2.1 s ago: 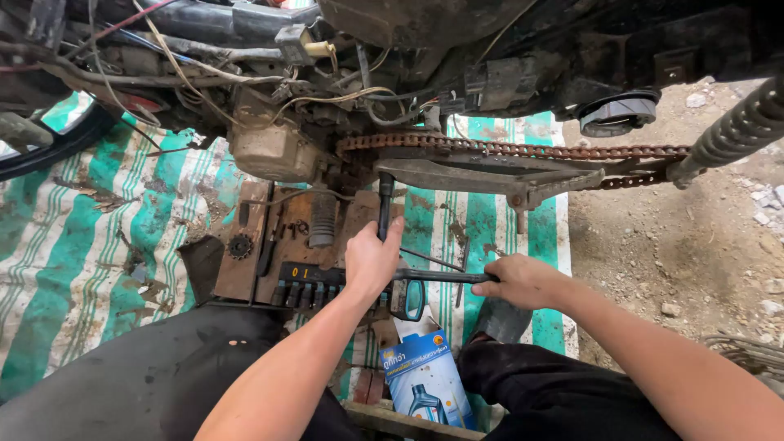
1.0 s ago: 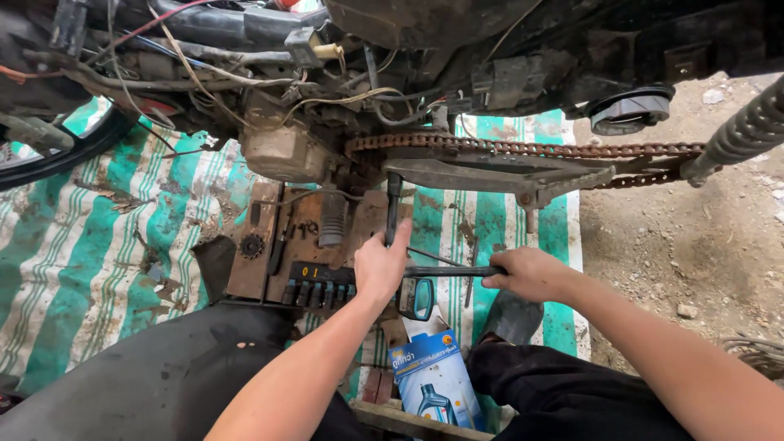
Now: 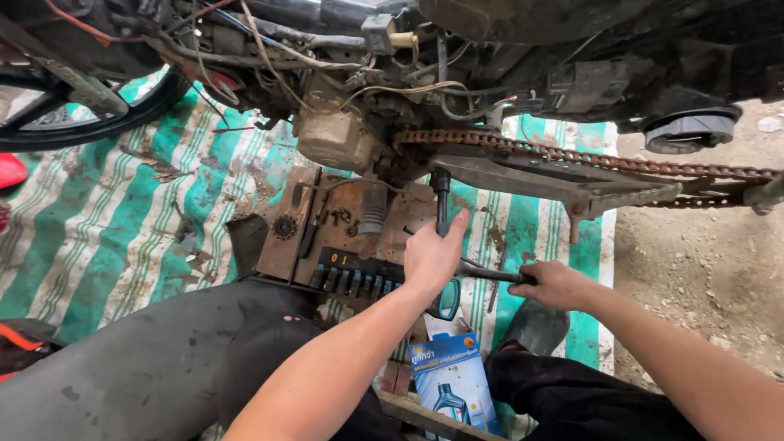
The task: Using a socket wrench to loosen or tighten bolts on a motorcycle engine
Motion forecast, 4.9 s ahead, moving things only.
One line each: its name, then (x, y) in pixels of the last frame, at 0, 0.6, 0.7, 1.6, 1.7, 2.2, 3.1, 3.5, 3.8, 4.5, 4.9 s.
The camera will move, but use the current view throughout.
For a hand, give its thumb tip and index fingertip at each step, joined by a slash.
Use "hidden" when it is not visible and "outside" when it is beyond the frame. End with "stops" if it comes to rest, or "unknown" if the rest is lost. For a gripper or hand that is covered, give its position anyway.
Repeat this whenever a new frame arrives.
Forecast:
black ratchet socket wrench: (468, 268) (467, 272) (465, 271) (440, 259) (442, 261) (442, 298) (453, 300) (453, 300) (451, 296) (470, 292) (475, 288)
left hand: (471, 214)/(457, 244) (456, 217)/(448, 247) (460, 220)/(449, 250) (449, 269)/(432, 275) (451, 277)/(436, 283) (450, 264)/(439, 278) (465, 268)/(451, 282) (464, 266)/(451, 284) (453, 255)/(447, 275) (461, 245)/(427, 259) (459, 407)/(437, 392)
right hand: (512, 290)/(526, 288) (527, 288)/(557, 296) (526, 286)/(556, 300) (522, 331)/(526, 294) (513, 330)/(509, 275) (481, 319)/(495, 321) (476, 322)/(482, 306) (477, 323)/(484, 309) (466, 322)/(480, 308) (458, 311)/(487, 308) (463, 310)/(500, 306)

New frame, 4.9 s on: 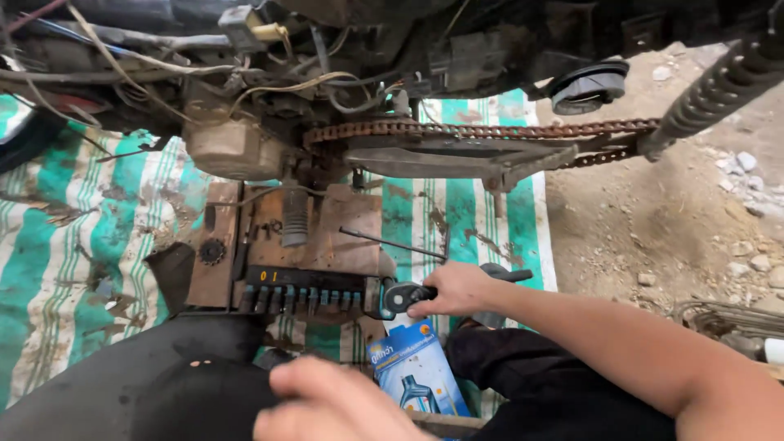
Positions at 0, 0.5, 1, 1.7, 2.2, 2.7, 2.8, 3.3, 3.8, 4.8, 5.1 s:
black ratchet socket wrench: (426, 293) (436, 301) (433, 300) (445, 293) (476, 319) (473, 334) (469, 334) (455, 291) (453, 260) (448, 248) (445, 249)
left hand: (418, 429)/(395, 416) outside (384, 326)/(359, 323) (379, 342)/(375, 347) (404, 359)/(396, 352) (408, 354)/(395, 347) (407, 355)/(396, 347) (408, 397)/(397, 370) (406, 390)/(401, 382) (405, 386)/(393, 370) (403, 388)/(394, 371)
right hand: (417, 318)/(454, 306) (420, 321)/(451, 309) (424, 322)/(453, 308) (437, 313)/(464, 307) (474, 345)/(493, 329) (477, 354)/(489, 333) (474, 354)/(485, 332) (457, 315)/(474, 306) (451, 276)/(472, 282) (465, 285)/(481, 279) (456, 282)/(477, 278)

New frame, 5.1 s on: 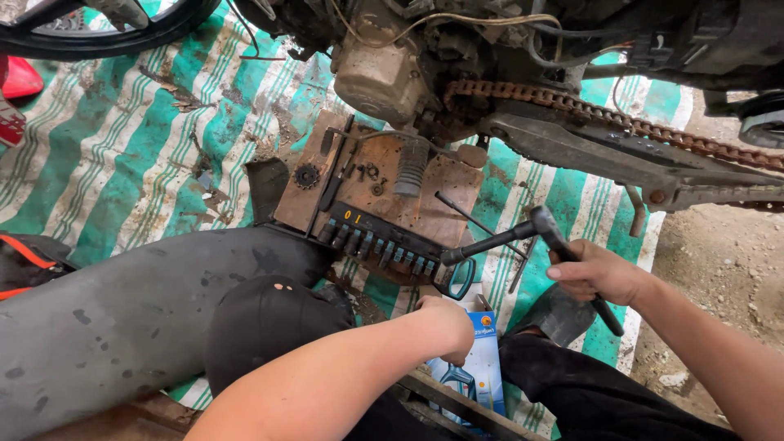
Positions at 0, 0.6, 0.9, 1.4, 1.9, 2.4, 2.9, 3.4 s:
black ratchet socket wrench: (554, 238) (494, 278) (478, 255) (443, 257) (437, 262) stops
left hand: (462, 359)/(451, 340) (466, 397)/(470, 384) (465, 392)/(467, 379) (468, 388)/(472, 377) (462, 383)/(462, 375) (455, 380)/(459, 372) (456, 376)/(460, 365) (454, 377)/(458, 363)
right hand: (550, 276)/(574, 279) (498, 288)/(520, 284) (483, 263)/(488, 258) (445, 267)/(453, 247) (451, 237)/(468, 244) (458, 235)/(462, 235) (470, 251)/(477, 253) (468, 251)/(475, 257)

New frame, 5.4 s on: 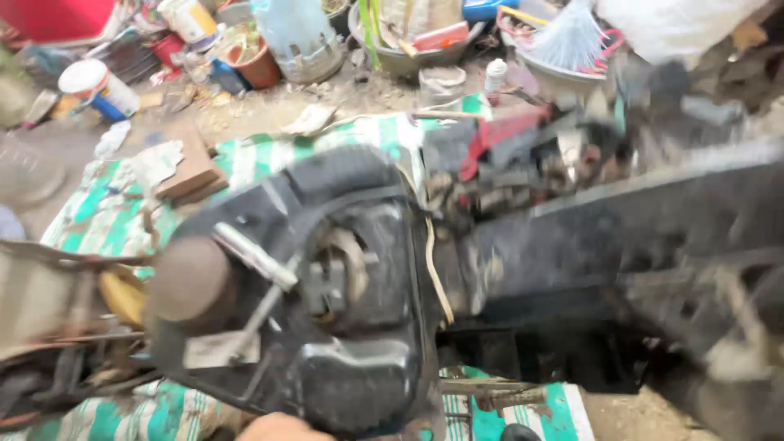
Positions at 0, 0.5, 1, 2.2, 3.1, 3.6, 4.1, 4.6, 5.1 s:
stripped-down motorcycle: (343, 288) (343, 288) (317, 385) (307, 404) (300, 384) (300, 370) (335, 278) stops

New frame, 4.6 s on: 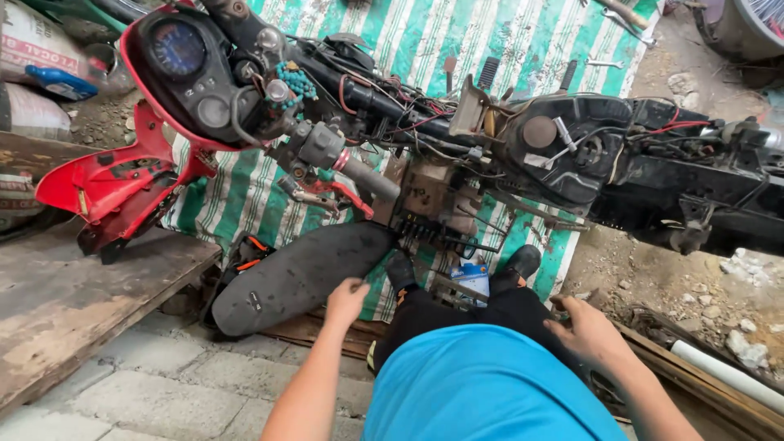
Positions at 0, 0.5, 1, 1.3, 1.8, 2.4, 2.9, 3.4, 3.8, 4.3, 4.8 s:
black ratchet socket wrench: (463, 243) (463, 243) (463, 243) (463, 243) (442, 235) (451, 242) (456, 245) (448, 242) (452, 246) (474, 253) (474, 232)
left hand: (367, 284)/(361, 282) (341, 296)/(334, 297) (426, 294)/(420, 296) (457, 269)/(448, 269) (433, 229)/(431, 231) (454, 225)/(444, 230) (454, 227)/(445, 228) (449, 217)/(444, 220) (443, 205)/(444, 213) (453, 209)/(442, 220) (481, 207)/(479, 204)
right hand: (546, 322)/(553, 300) (534, 320)/(539, 299) (538, 318)/(535, 307) (498, 280)/(498, 276) (452, 249)/(450, 238) (444, 248)/(451, 240) (447, 252)/(456, 246) (440, 252)/(447, 248) (443, 260)/(455, 263) (458, 256)/(473, 251) (459, 235)/(475, 220)

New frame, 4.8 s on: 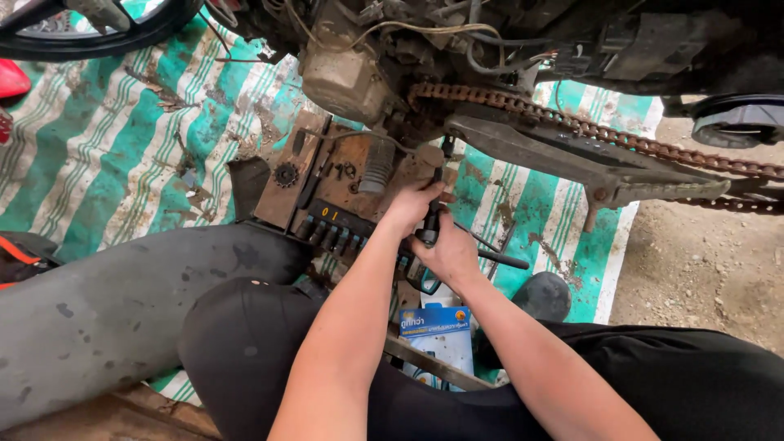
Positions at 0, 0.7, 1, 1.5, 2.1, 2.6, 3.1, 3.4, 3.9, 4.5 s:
black ratchet socket wrench: (439, 235) (445, 235) (443, 229) (443, 227) (451, 225) (459, 232) (464, 230) (464, 230) stops
left hand: (450, 183)/(449, 184) (447, 175)/(452, 180) (455, 171)/(455, 180) (456, 170)/(451, 183) (458, 189)/(440, 217) (446, 183)/(438, 205) (445, 178)/(439, 198) (447, 177)/(442, 198) (445, 179)/(442, 209) (443, 173)/(437, 203)
right hand: (408, 238)/(441, 213) (414, 239)/(446, 215) (418, 237)/(447, 211) (415, 236)/(446, 211) (458, 253)/(474, 231) (491, 249)/(509, 251) (497, 248)/(525, 260) (497, 237)/(531, 264) (507, 246)/(536, 254) (519, 255)/(525, 254)

